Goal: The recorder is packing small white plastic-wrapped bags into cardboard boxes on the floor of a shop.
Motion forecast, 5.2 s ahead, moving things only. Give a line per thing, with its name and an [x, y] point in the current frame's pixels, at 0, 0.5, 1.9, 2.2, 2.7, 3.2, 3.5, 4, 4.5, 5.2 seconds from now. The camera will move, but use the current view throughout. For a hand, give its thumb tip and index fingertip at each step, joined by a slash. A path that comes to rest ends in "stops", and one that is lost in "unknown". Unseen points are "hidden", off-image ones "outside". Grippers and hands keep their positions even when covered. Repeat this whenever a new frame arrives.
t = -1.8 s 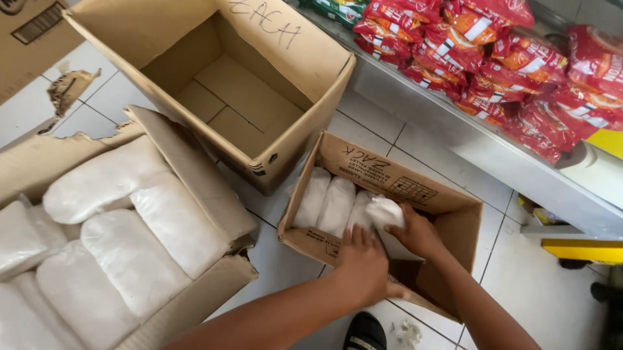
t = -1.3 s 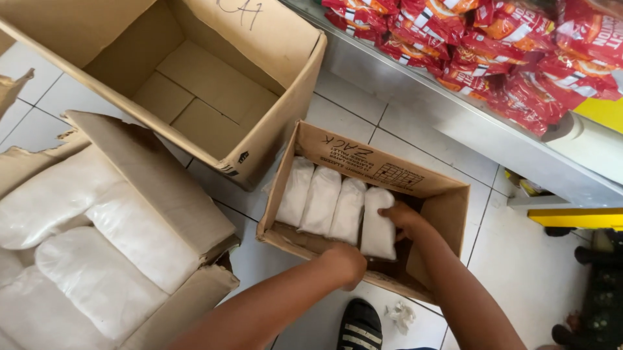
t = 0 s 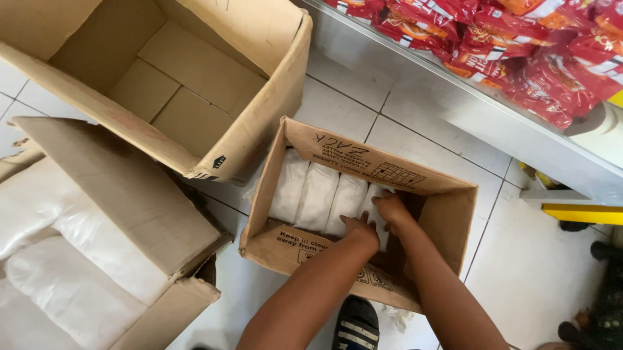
white plastic-wrapped bag: [378, 209] [381, 207] [377, 207] [377, 209] [360, 212] stops
white plastic-wrapped bag: [112, 248] [112, 248] [112, 248] [112, 248] [112, 248] [112, 248] [106, 247] [66, 267] outside [384, 222]
left hand: [368, 255]/[375, 222] [366, 240]/[368, 222] [363, 225]/[360, 205] [373, 231]/[372, 214] [16, 216]/[19, 214] [98, 214]/[76, 170] [80, 239]/[63, 198] [38, 286]/[48, 241] outside [389, 263]/[390, 237]
right hand: [373, 199]/[381, 190] [377, 209]/[390, 190] [360, 211]/[383, 186] [370, 216]/[377, 204] [188, 247]/[185, 213] [78, 256]/[69, 187] [80, 264]/[65, 192] [61, 295]/[31, 209] outside/[6, 290] [385, 233]/[399, 217]

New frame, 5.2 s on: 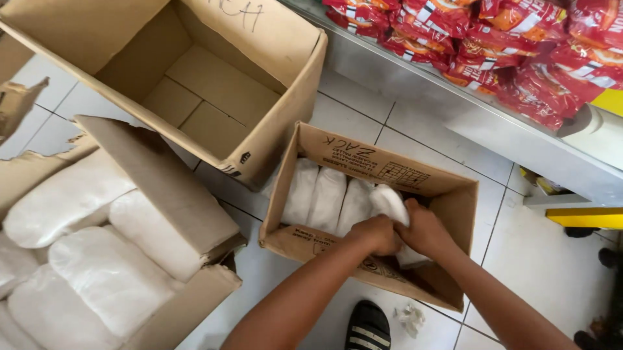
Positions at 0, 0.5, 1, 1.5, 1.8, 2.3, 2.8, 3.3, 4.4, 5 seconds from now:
white plastic-wrapped bag: [394, 214] [407, 242] [410, 239] [410, 245] [412, 245] [408, 248] [412, 218] stops
white plastic-wrapped bag: [109, 280] [109, 280] [109, 280] [109, 280] [109, 280] [109, 280] [109, 280] [109, 280] [81, 249] [318, 217]
left hand: [400, 250]/[399, 229] [404, 248]/[408, 232] [406, 244]/[400, 230] [407, 266]/[403, 258] [416, 275]/[413, 265] [394, 265]/[391, 255] [343, 230]/[350, 227] [51, 243]/[27, 221] [67, 271]/[8, 243] [317, 232]/[304, 217]
right hand: [395, 224]/[407, 211] [404, 229]/[412, 205] [413, 211]/[413, 207] [400, 224]/[402, 218] [399, 218]/[400, 215] [399, 215]/[404, 207] [361, 218]/[337, 197] [130, 234]/[115, 208] [86, 284]/[97, 232] [317, 187]/[307, 185]

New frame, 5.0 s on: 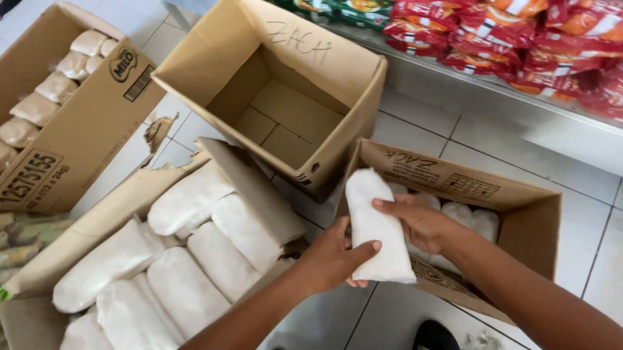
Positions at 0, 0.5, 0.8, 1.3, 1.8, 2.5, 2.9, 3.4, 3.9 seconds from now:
white plastic-wrapped bag: [378, 228] [378, 208] [374, 207] [367, 203] [367, 200] [363, 199] [368, 188] stops
left hand: [377, 242]/[364, 228] [380, 218]/[362, 206] [369, 225]/[358, 197] [367, 226]/[363, 226] [371, 236]/[360, 207] [372, 244]/[359, 207] [379, 240]/[377, 231] [166, 200]/[152, 200] [184, 197]/[162, 207]
right hand: [376, 199]/[366, 199] [382, 194]/[377, 201] [380, 195]/[379, 197] [373, 200]/[386, 193] [382, 210]/[390, 175] [366, 209]/[370, 184] [380, 223]/[368, 192] [200, 199]/[190, 181] [203, 197]/[187, 175]

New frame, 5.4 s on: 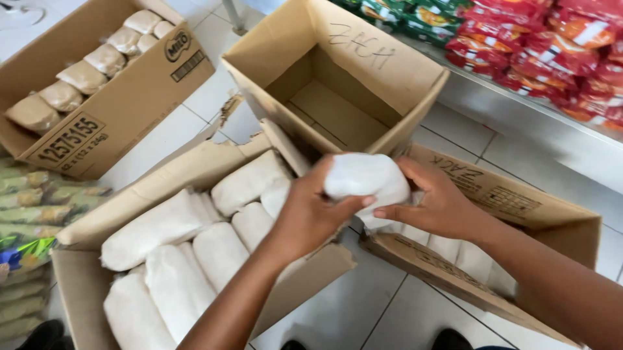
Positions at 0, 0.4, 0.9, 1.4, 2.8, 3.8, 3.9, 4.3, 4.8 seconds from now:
white plastic-wrapped bag: [366, 183] [449, 213] [428, 226] [430, 226] [435, 224] hidden hidden hidden [437, 213]
white plastic-wrapped bag: [179, 290] [179, 290] [179, 290] [179, 290] [179, 290] [179, 290] [179, 290] [194, 291] [200, 269]
left hand: [367, 202]/[359, 164] [454, 220]/[452, 197] [431, 218]/[416, 200] [428, 213]/[426, 194] [421, 241]/[434, 207] [176, 260]/[140, 258] [188, 256]/[158, 259] [187, 257]/[165, 265] [219, 272]/[180, 264]
right hand: [378, 217]/[377, 175] [439, 233]/[438, 209] [428, 239]/[436, 221] [429, 231]/[437, 222] [432, 260]/[446, 210] [267, 268]/[256, 245] [245, 281]/[238, 248] [229, 311]/[223, 262] [224, 300]/[227, 264]

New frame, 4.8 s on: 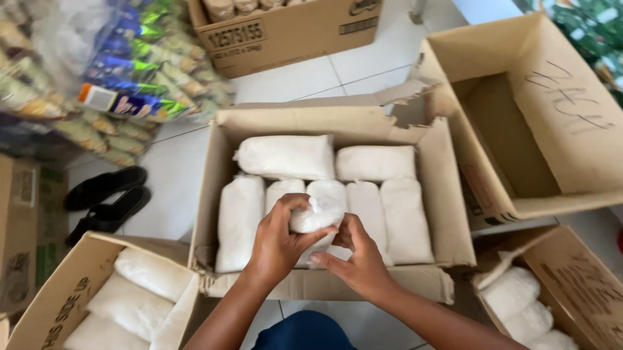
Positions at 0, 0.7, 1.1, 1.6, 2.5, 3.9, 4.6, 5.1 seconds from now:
white plastic-wrapped bag: [317, 216] [610, 298] [552, 349] [515, 337] [527, 336] [523, 337] [529, 332] [529, 332]
white plastic-wrapped bag: [286, 157] [286, 157] [286, 157] [286, 157] [286, 157] [286, 157] [286, 157] [298, 167]
left hand: [330, 229]/[303, 201] outside [592, 348]/[562, 319] [541, 315]/[536, 298] [530, 312]/[540, 297] [502, 336]/[545, 311] [467, 260]/[460, 232] [296, 187]/[291, 187]
right hand: [315, 254]/[328, 224] [563, 323]/[578, 293] outside/[552, 333] [529, 333]/[523, 327] [544, 328]/[544, 331] outside/[555, 318] [545, 300]/[537, 263] [346, 172]/[342, 152]

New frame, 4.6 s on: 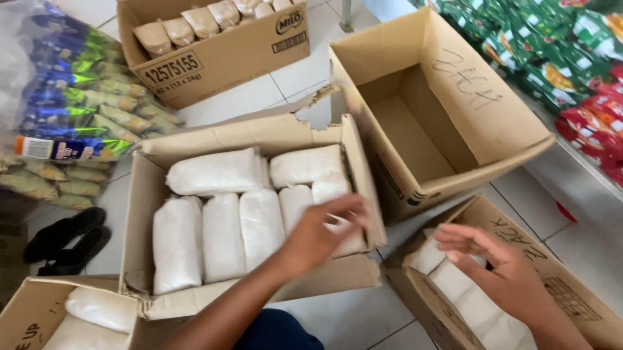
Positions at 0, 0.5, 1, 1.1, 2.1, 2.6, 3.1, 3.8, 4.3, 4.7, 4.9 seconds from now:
white plastic-wrapped bag: [217, 172] [236, 172] [245, 179] [250, 181] [382, 214] [497, 323] [489, 343] [505, 343] [489, 341] [485, 345] [486, 347]
left hand: [363, 230]/[362, 206] [226, 188]/[228, 190] [222, 188]/[234, 187] [224, 188]/[238, 185] [378, 230]/[374, 196] [522, 315]/[501, 304] [516, 346]/[497, 327] [499, 340]/[516, 316] [489, 349]/[472, 340] outside/[466, 343] outside/[468, 341]
right hand: [446, 259]/[441, 227] [260, 166]/[257, 149] [240, 166]/[247, 146] [244, 167]/[258, 154] [395, 226]/[393, 194] [533, 316]/[512, 313] outside/[515, 343] [516, 349]/[532, 335] [515, 332]/[525, 324] [497, 340]/[521, 327] [500, 339]/[531, 314]

